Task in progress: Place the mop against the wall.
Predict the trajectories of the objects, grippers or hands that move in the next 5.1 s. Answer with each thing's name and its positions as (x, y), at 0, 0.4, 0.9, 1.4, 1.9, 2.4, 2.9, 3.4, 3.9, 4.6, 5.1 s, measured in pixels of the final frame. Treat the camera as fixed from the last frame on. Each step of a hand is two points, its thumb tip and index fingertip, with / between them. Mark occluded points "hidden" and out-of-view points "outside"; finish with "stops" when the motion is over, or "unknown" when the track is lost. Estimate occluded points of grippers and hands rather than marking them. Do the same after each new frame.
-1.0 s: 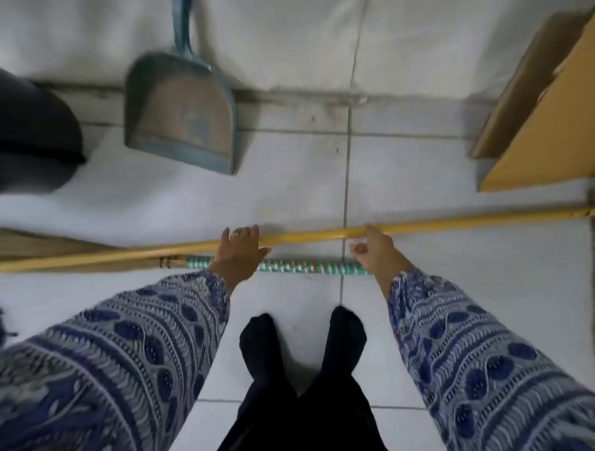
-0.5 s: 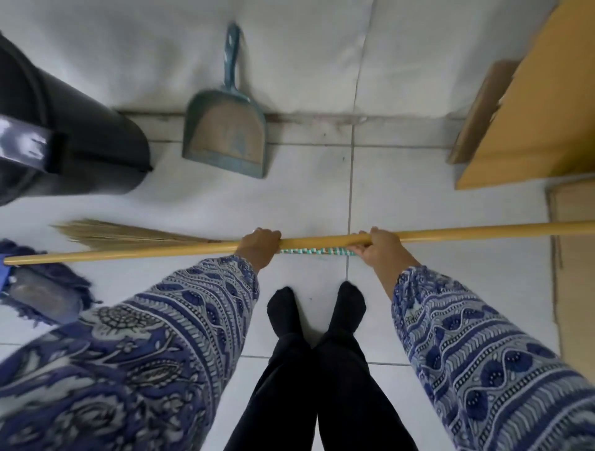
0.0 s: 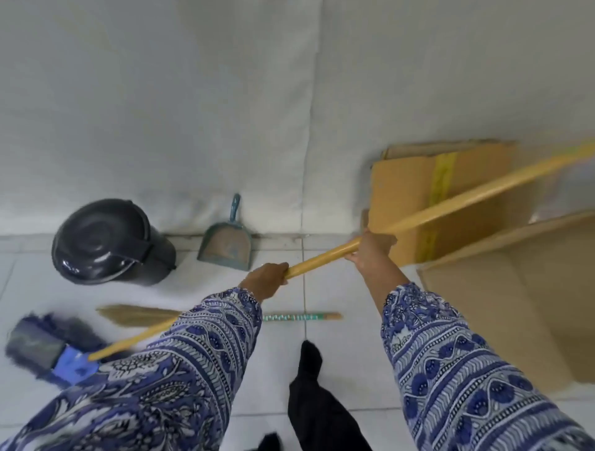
blue flat mop with yellow handle: (316, 261) (473, 207) hidden hidden outside outside outside outside outside outside (431, 296)
left hand: (286, 278)/(281, 278) (383, 278)/(373, 274) outside outside outside outside outside outside outside outside outside
right hand: (366, 234)/(367, 232) outside unknown

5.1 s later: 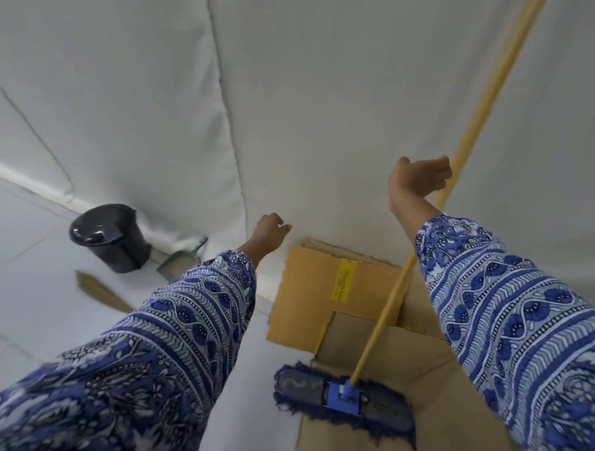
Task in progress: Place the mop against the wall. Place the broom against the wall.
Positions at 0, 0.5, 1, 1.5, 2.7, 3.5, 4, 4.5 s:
straw broom with green striped handle: (119, 303) (119, 303) (119, 303) (141, 318) (210, 266) (489, 393) (483, 377) (475, 364)
left hand: (289, 225)/(279, 224) (92, 248)/(94, 248) (112, 290)/(116, 287) (144, 326)/(155, 319) (238, 286)/(233, 278) (471, 399)/(466, 394) (470, 387)/(465, 381) (463, 369)/(458, 368)
right hand: (408, 163)/(443, 162) (209, 217)/(232, 218) (184, 295)/(193, 304) (193, 340)/(192, 346) (297, 221)/(299, 226) (553, 329)/(555, 333) (513, 332)/(512, 328) (509, 323)/(507, 320)

